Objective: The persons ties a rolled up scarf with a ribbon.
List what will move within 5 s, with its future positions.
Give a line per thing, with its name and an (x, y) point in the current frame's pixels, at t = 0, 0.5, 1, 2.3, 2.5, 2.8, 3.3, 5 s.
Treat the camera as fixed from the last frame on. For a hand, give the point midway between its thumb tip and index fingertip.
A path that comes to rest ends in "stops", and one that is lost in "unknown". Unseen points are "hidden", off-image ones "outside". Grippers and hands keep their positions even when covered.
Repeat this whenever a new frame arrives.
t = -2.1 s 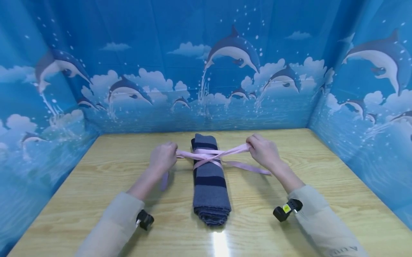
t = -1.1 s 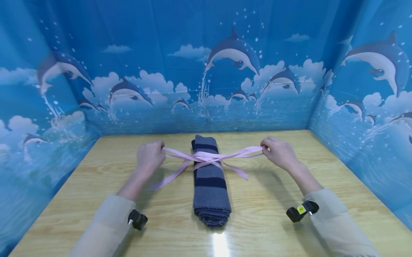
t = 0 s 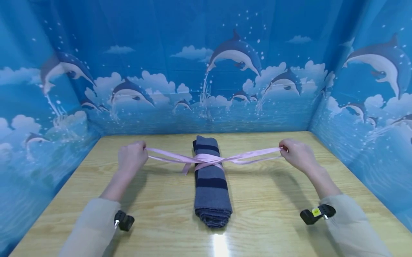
left hand: (142, 149) (136, 149) (129, 150) (115, 156) (115, 160) (115, 162) (112, 162) unknown
right hand: (281, 149) (289, 149) (296, 149) (315, 155) (316, 157) (316, 160) (318, 162) (293, 163)

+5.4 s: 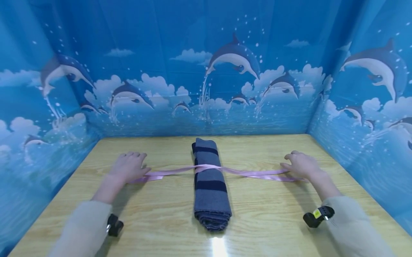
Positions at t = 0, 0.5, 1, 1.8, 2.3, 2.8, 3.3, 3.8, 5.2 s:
left hand: (147, 162) (170, 166) (180, 167) (183, 172) (177, 172) (172, 169) (168, 170) (168, 169) (180, 141)
right hand: (283, 162) (270, 163) (259, 164) (237, 171) (237, 172) (244, 165) (243, 159) (243, 157) (240, 141)

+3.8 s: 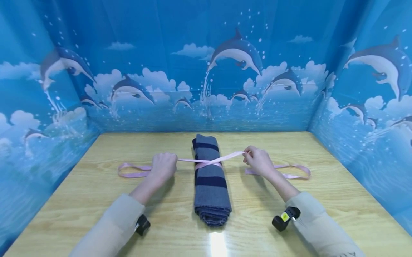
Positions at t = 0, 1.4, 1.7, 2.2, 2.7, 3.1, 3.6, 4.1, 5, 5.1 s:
left hand: (169, 165) (181, 137) (185, 135) (187, 133) (187, 133) (192, 135) (197, 139) (196, 135) (203, 133) (204, 132)
right hand: (243, 154) (241, 138) (240, 137) (236, 135) (234, 134) (229, 135) (225, 139) (224, 142) (219, 139) (219, 139)

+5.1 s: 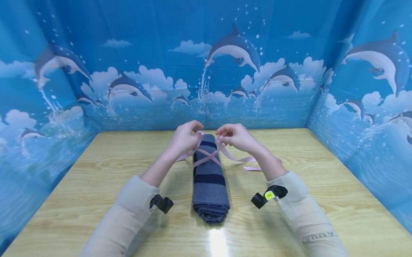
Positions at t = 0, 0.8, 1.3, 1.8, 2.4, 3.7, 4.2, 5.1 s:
left hand: (202, 130) (212, 128) (214, 130) (215, 132) (214, 132) (209, 135) stops
right hand: (217, 137) (214, 133) (213, 133) (211, 135) (211, 135) (212, 140) (212, 144) (212, 144)

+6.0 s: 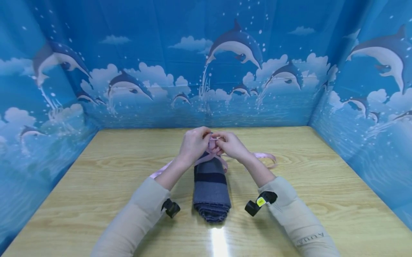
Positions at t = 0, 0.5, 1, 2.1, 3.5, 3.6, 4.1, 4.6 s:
left hand: (210, 133) (211, 134) (211, 135) (203, 136) (206, 143) (205, 144) (203, 145) (200, 145)
right hand: (213, 138) (213, 140) (209, 143) (207, 137) (213, 136) (214, 138) (221, 139) (229, 140)

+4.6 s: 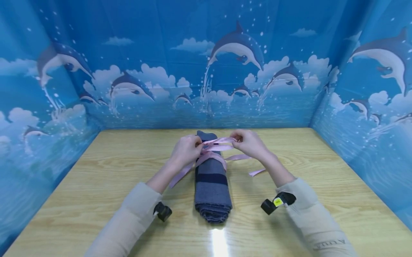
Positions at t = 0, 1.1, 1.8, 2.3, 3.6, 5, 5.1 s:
left hand: (202, 146) (198, 145) (198, 145) (198, 146) (178, 146) (165, 162) (164, 163)
right hand: (231, 141) (246, 144) (254, 142) (259, 138) (272, 141) (284, 155) (284, 156)

